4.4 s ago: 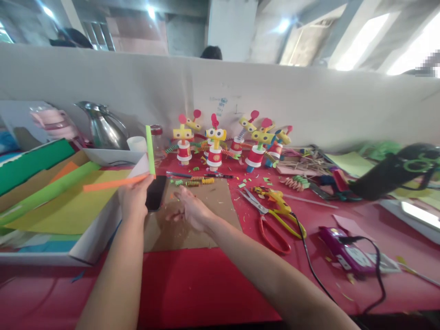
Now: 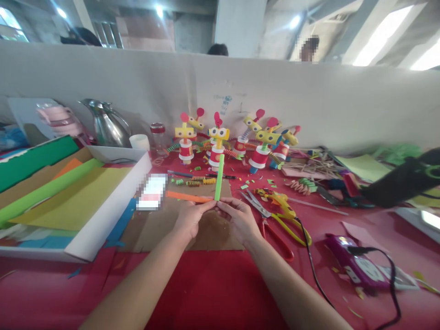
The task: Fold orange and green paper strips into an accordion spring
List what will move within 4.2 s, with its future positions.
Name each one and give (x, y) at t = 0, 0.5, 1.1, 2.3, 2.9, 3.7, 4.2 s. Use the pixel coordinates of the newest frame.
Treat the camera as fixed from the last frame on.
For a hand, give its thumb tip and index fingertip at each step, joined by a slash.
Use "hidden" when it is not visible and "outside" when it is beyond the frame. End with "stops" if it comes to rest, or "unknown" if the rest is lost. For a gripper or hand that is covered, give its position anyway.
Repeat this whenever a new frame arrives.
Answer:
left hand: (218, 201)/(214, 199) (217, 201)/(214, 198) (218, 199)/(215, 197) (217, 200)/(210, 188) (220, 203)/(220, 199) (216, 202)/(213, 199) (218, 201)/(216, 197)

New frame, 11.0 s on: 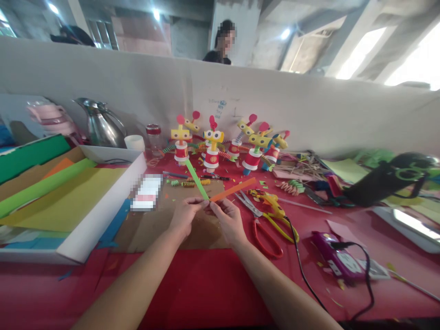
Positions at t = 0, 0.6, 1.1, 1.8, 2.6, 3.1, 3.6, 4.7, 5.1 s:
joined orange and green paper strips: (209, 200) (214, 199) (213, 199) (212, 200) (223, 244) (294, 296) (296, 297) (227, 302) (223, 300)
left hand: (210, 201)/(209, 201) (215, 202)/(215, 200) (213, 202)/(214, 201) (213, 201)/(213, 200) (227, 247)/(221, 246) (305, 302)/(291, 297) (309, 304)/(295, 302) (235, 314)/(228, 296) (225, 306)/(222, 292)
right hand: (211, 202)/(209, 203) (215, 201)/(214, 202) (214, 202)/(213, 202) (213, 203)/(213, 204) (227, 247)/(225, 245) (302, 303)/(298, 305) (305, 304)/(302, 308) (235, 312)/(230, 305) (231, 313)/(226, 308)

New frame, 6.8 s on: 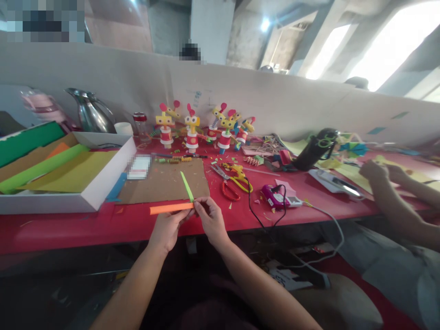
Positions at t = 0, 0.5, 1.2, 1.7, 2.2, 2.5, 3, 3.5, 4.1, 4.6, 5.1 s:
joined orange and green paper strips: (192, 204) (188, 196) (184, 170) stops
left hand: (193, 207)/(191, 202) (190, 197)/(191, 196) (185, 170)/(183, 172) (183, 169)/(182, 168) unknown
right hand: (196, 202)/(195, 204) (191, 197)/(190, 198) (185, 171)/(186, 171) (185, 169)/(184, 170) (185, 170)/(185, 172) (185, 170)/(185, 170) (184, 170)/(184, 172) (186, 169)/(186, 171) (183, 172)/(184, 172) (186, 169)/(187, 170) (187, 172)/(187, 170)

